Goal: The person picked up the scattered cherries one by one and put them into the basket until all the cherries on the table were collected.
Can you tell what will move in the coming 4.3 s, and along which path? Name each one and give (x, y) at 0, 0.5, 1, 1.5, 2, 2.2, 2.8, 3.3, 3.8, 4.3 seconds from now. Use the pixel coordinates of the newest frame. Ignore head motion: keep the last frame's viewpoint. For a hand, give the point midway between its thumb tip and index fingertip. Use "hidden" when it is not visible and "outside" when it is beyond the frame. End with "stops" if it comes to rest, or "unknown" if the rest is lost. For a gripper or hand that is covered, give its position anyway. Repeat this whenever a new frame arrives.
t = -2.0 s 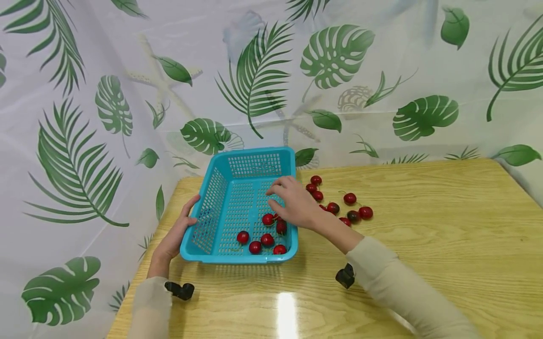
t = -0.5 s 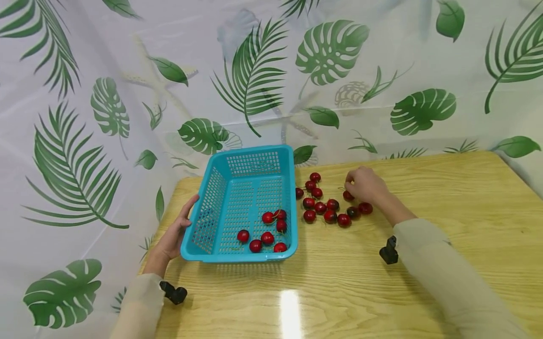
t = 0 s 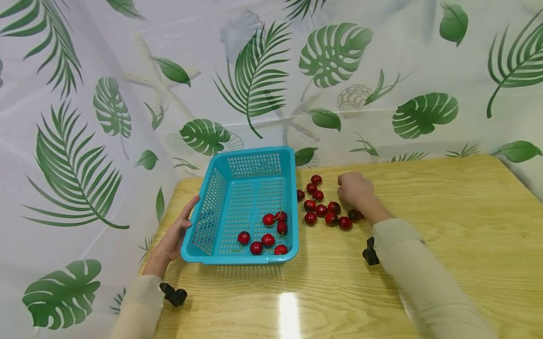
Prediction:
red cherry: hidden hidden hidden (335, 177) (310, 167) (299, 169) (261, 219) (266, 228) stops
right hand: (344, 187) (348, 191) (350, 179) (337, 164) (314, 155) (305, 158) (270, 204) (276, 220) (275, 220) (285, 187)

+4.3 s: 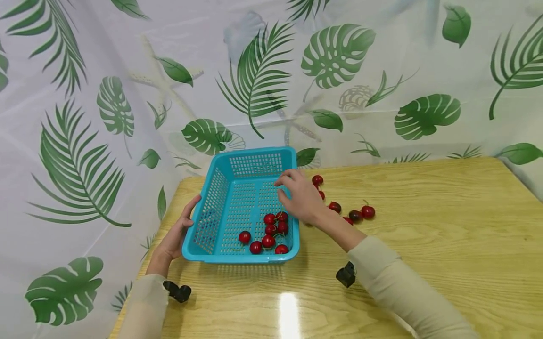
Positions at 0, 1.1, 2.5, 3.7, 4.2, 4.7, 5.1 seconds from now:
red cherry: (367, 212) (367, 212) (367, 212) (370, 215) (369, 203) (350, 183) (321, 166)
right hand: (286, 187) (341, 193) (380, 199) (388, 215) (387, 212) (365, 191) (337, 179)

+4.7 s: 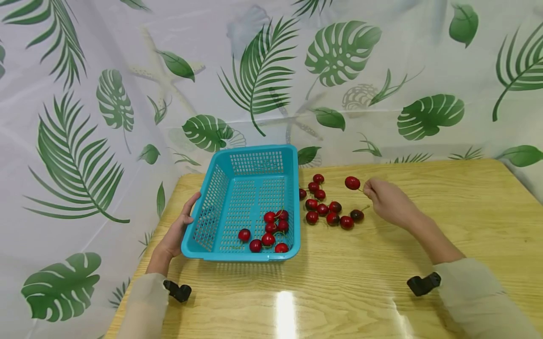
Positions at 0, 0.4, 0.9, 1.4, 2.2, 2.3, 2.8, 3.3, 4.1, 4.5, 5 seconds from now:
red cherry: (352, 183) (323, 165) (272, 169) (256, 184) (267, 197) (271, 203) stops
right hand: (366, 191) (338, 178) (296, 182) (280, 191) (287, 200) (288, 200) (288, 201) (288, 199) (281, 195) (282, 189) (302, 178)

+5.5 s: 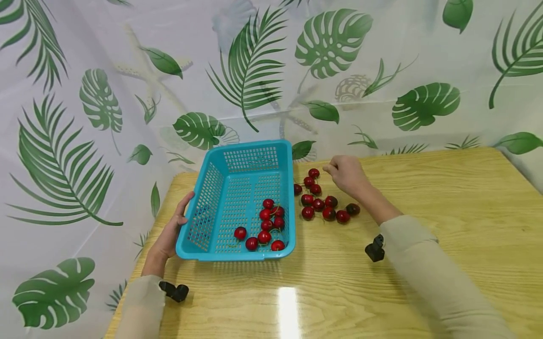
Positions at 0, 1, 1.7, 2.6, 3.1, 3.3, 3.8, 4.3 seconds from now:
dark red cherry: (353, 209) (353, 209) (353, 209) (353, 211) (350, 204) (348, 195) (323, 182) (271, 199)
right hand: (332, 172) (366, 181) (362, 197) (363, 202) (366, 199) (365, 191) (341, 179) (294, 193)

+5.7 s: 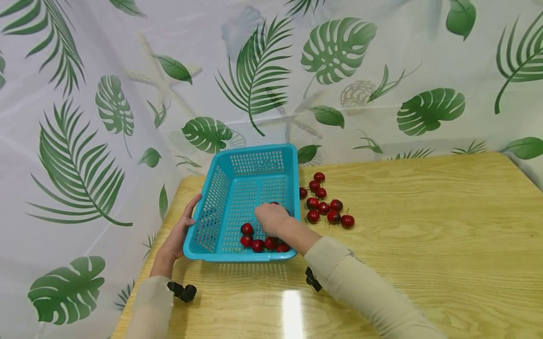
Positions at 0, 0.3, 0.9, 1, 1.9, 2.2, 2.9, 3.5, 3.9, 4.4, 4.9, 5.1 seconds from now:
red cherry: (347, 221) (347, 221) (347, 221) (347, 221) (347, 221) (347, 221) (347, 221) (347, 222) (347, 215) (333, 196) (279, 202) (261, 209)
right hand: (274, 219) (273, 222) (263, 211) (262, 205) (352, 194) (353, 204) (352, 207) (355, 212) (359, 209) (347, 194) (301, 199) (285, 206)

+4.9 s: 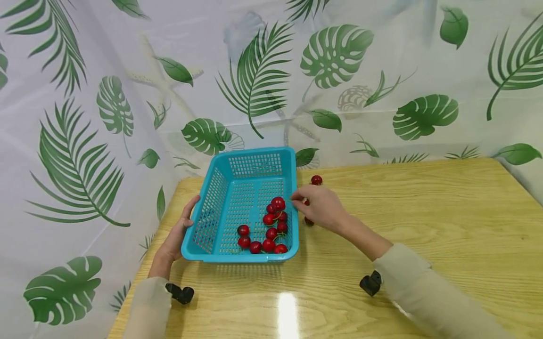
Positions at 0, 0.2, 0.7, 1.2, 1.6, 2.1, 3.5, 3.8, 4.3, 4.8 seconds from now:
red cherry: (277, 203) (259, 210) (252, 211) (255, 221) stops
right hand: (299, 200) (283, 208) (273, 211) (271, 222) (269, 228) (269, 224) (351, 171) (358, 184) (359, 199) (354, 205)

